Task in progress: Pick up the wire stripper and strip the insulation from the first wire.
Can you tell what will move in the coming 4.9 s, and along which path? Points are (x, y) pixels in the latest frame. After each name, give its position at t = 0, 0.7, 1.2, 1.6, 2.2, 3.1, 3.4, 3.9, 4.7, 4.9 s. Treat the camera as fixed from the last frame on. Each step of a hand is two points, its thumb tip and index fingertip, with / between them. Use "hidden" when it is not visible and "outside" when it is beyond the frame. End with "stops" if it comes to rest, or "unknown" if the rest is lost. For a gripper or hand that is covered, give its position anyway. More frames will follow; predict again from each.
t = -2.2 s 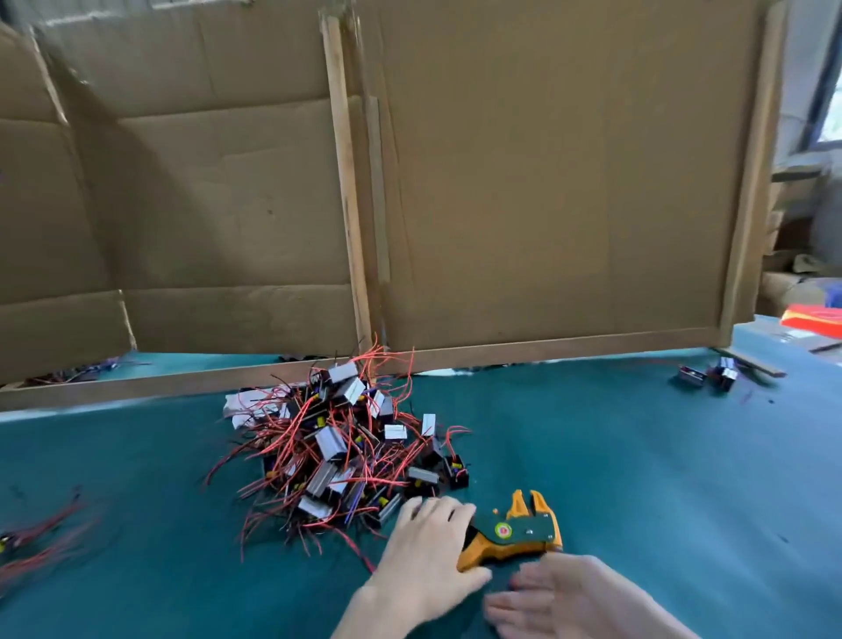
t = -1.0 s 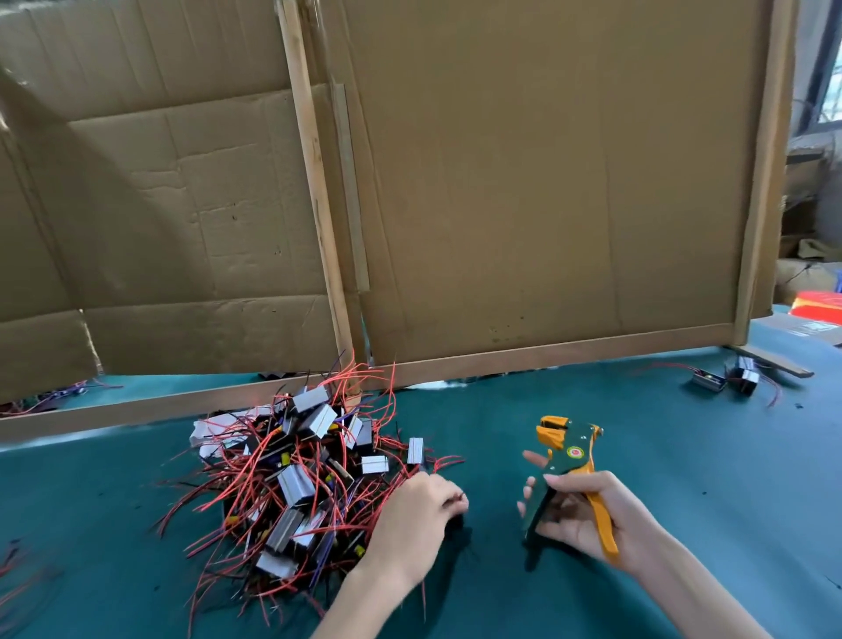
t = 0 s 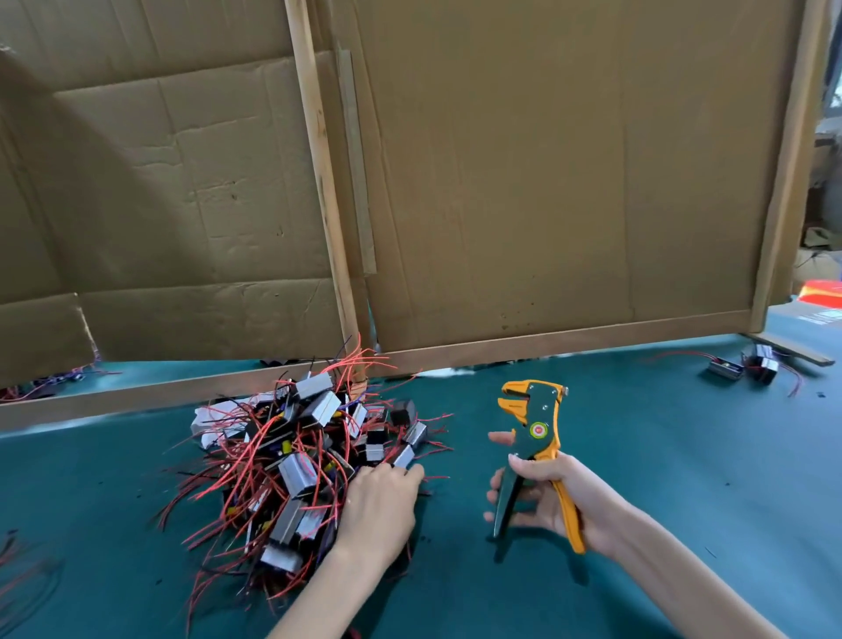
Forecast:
yellow and green wire stripper: (538, 441) (528, 467) (534, 452) (526, 467) (527, 480) (537, 469) (533, 475) (534, 483) (528, 474) (550, 485)
small black module with red wires: hidden hidden (417, 459) (411, 465) (407, 468) (413, 465) (423, 471) (415, 479) (606, 427) (641, 418)
left hand: (393, 478)/(412, 471) (410, 477)/(408, 476) (425, 413)/(440, 407) (443, 417)/(453, 419) (444, 426)/(452, 431) (441, 405)/(456, 430) (457, 412)/(473, 439) (456, 422)/(470, 453) (548, 345)/(559, 352) (618, 419)/(640, 405)
right hand: (504, 468)/(484, 444) (505, 487)/(478, 483) (493, 493)/(481, 471) (488, 545)/(480, 512) (480, 551)/(493, 533) (484, 526)/(484, 512) (483, 537)/(485, 520) (481, 550)/(498, 535) (504, 536)/(494, 523) (516, 503)/(506, 514)

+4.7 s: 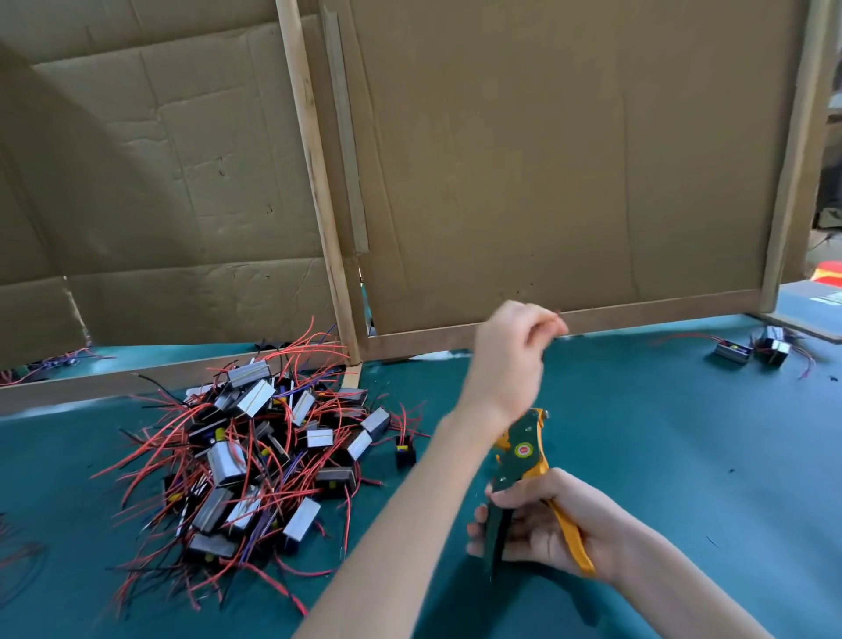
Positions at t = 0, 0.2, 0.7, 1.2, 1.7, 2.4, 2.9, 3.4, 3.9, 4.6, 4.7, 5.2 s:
yellow and green wire stripper: (522, 460) (546, 471) (541, 448) (535, 443) (530, 447) (530, 454) (530, 461) (533, 448) stops
small black module with red wires: (604, 411) (642, 401) (682, 421) stops
small black module with red wires: (405, 455) (405, 455) (405, 455) (417, 436) (415, 445) (401, 440) (396, 443) (405, 441) (412, 439) (417, 437) stops
left hand: (544, 325)/(555, 332) (618, 403)/(641, 388) (355, 421)/(405, 410) (424, 397)/(439, 387) (441, 387)/(463, 381) (463, 396)/(467, 403) (458, 399)/(461, 410) (427, 365)/(430, 390) (445, 373)/(454, 380) (437, 381)/(437, 390) (432, 386)/(439, 396) (454, 380)/(460, 388)
right hand: (494, 523)/(484, 510) (507, 490)/(497, 501) (505, 493)/(497, 483) (498, 508)/(493, 488) (488, 511)/(480, 488) (485, 518)/(484, 500) (479, 521)/(497, 516) (481, 503)/(484, 497) (485, 499)/(487, 492) (493, 486)/(490, 481) (493, 488)/(488, 482) (488, 495)/(485, 489)

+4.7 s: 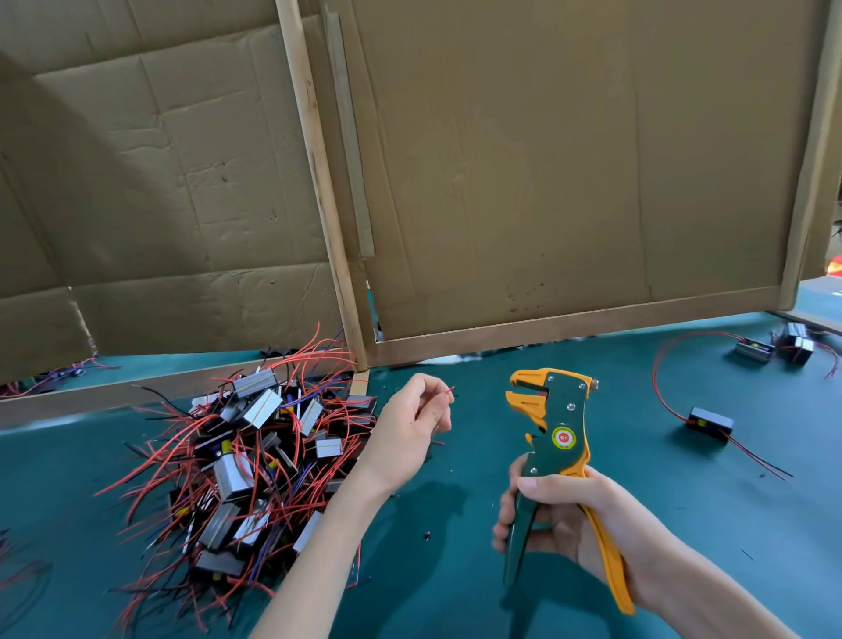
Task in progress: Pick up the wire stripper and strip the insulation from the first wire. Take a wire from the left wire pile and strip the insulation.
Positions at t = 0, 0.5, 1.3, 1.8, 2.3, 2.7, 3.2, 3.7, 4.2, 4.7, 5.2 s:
yellow and green wire stripper: (562, 449) (558, 454) (557, 470) (539, 475) (539, 476) (539, 477) (549, 469) (559, 461) (558, 456) (556, 452) (552, 462)
small black module with red wires: (430, 446) (430, 444) (425, 454) (552, 450) (668, 446) stops
small black module with red wires: hidden hidden hidden hidden (384, 432) (390, 425) (411, 386) (442, 463) (455, 458) (445, 438) (433, 443)
left hand: (444, 392)/(451, 402) (467, 386)/(473, 394) (473, 406)/(475, 420) (461, 352)/(465, 362) (639, 434)/(660, 382) (392, 436)/(383, 419) (409, 394)/(410, 377) (468, 490)/(448, 460) (472, 430)/(473, 433) (485, 395)/(485, 402) (479, 408)/(479, 413)
right hand: (513, 502)/(507, 494) (508, 510)/(504, 502) (498, 525)/(522, 528) (502, 535)/(495, 525) unknown

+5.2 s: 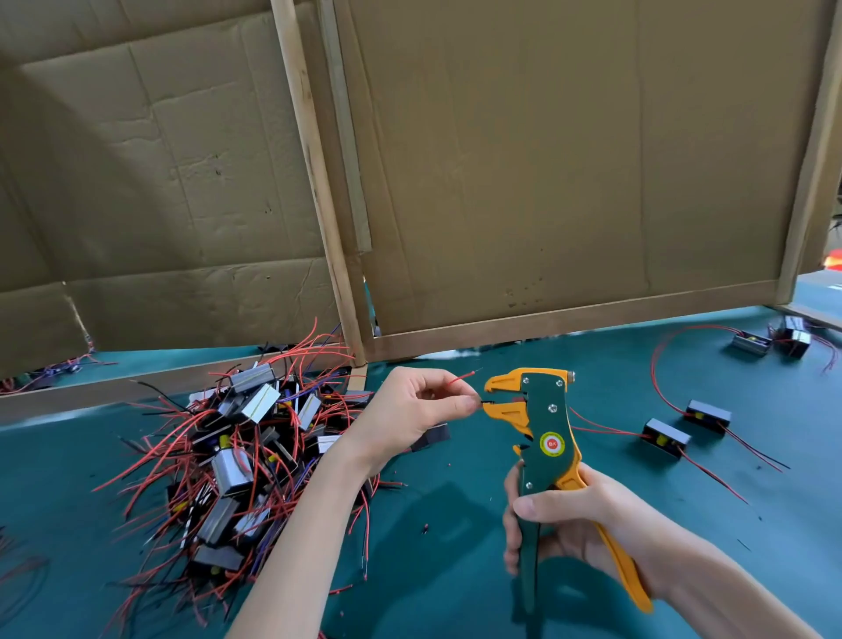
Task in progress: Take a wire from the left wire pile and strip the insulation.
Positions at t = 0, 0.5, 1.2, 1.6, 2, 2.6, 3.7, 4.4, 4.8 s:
yellow and green wire stripper: (550, 455) (557, 448) (565, 440) (559, 447) (557, 447) (557, 458) (570, 487) (558, 452) (549, 449)
small black module with red wires: (432, 436) (432, 447) (436, 424) (444, 428) (445, 424) (432, 431) (699, 423) stops
small black module with red wires: (376, 455) (376, 455) (376, 455) (376, 455) (376, 455) (376, 455) (376, 455) (402, 412) (416, 388)
left hand: (477, 401)/(477, 407) (470, 400)/(484, 404) (475, 391)/(469, 392) (476, 374)/(471, 382) (482, 385)/(489, 389) (477, 398)/(483, 405) (594, 401)/(647, 394) (410, 407)/(420, 419) (416, 354)/(439, 355)
right hand: (503, 514)/(504, 510) (502, 499)/(536, 520) (517, 496)/(511, 484) (511, 501)/(506, 494) (510, 504)/(504, 496) (508, 518)/(516, 507) (528, 487)/(503, 491) (525, 496)/(517, 497) (519, 515)/(505, 503)

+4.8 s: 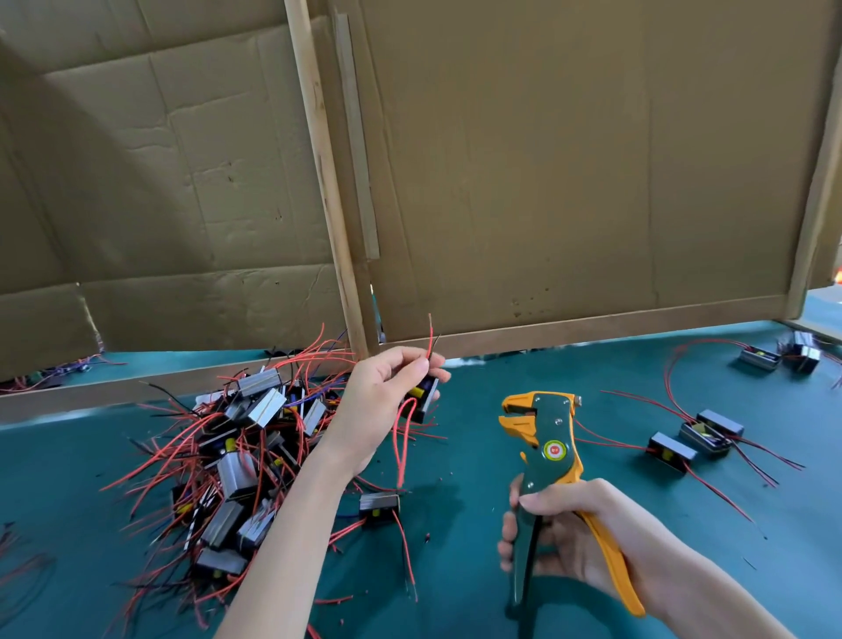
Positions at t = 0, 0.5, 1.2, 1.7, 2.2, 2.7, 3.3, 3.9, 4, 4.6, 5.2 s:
yellow and green wire stripper: (553, 461) (556, 458) (563, 454) (563, 461) (559, 470) (565, 462) (564, 455) (556, 465) (554, 468) (554, 476) (553, 481)
small black module with red wires: (421, 397) (423, 409) (429, 415) (438, 435) (438, 445) (444, 454) (432, 455) hidden hidden hidden (413, 460)
left hand: (421, 362)/(445, 363) (441, 363)/(456, 363) (447, 374)/(451, 372) (481, 390)/(483, 398) (485, 400)/(483, 411) (475, 403)/(475, 411) (451, 420)/(469, 403) (481, 413)/(490, 416) (483, 413)/(493, 417) (477, 425)/(479, 432) (479, 431)/(476, 439)
right hand: (522, 527)/(508, 514) (517, 527)/(503, 510) (519, 519)/(506, 501) (514, 522)/(506, 507) (509, 531)/(507, 521) (503, 508)/(539, 536) (520, 507)/(516, 501) (514, 531)/(511, 520) (513, 536)/(511, 524) (504, 554)/(514, 546) (505, 547)/(531, 549)

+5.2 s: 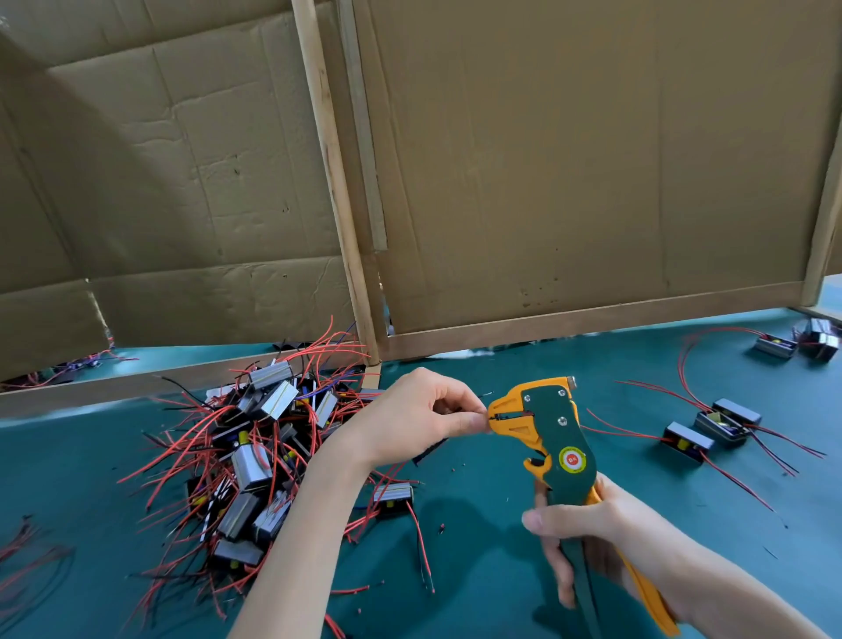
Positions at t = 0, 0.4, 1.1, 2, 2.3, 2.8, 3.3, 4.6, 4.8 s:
yellow and green wire stripper: (571, 470) (571, 452) (586, 493) (574, 463) (572, 463) (572, 462) (576, 449) (570, 465) (569, 468)
small black module with red wires: (428, 451) (434, 436) (681, 418) stops
small black module with red wires: (393, 497) (393, 497) (393, 497) (390, 491) (420, 489) (444, 489) (457, 441) (434, 455) (433, 457)
left hand: (494, 421)/(491, 429) (459, 396)/(466, 408) (631, 422)/(671, 410) (429, 469)/(433, 460) (441, 430)/(421, 422) (475, 438)/(475, 433) (487, 396)/(490, 387) (494, 406)/(501, 415) (493, 410)/(499, 416)
right hand: (524, 537)/(549, 539) (525, 512)/(517, 502) (544, 504)/(521, 497) (537, 498)/(532, 500) (537, 500)/(530, 504) (536, 501)/(527, 501) (536, 506)/(526, 500) (527, 526)/(526, 524) (526, 529)/(524, 524)

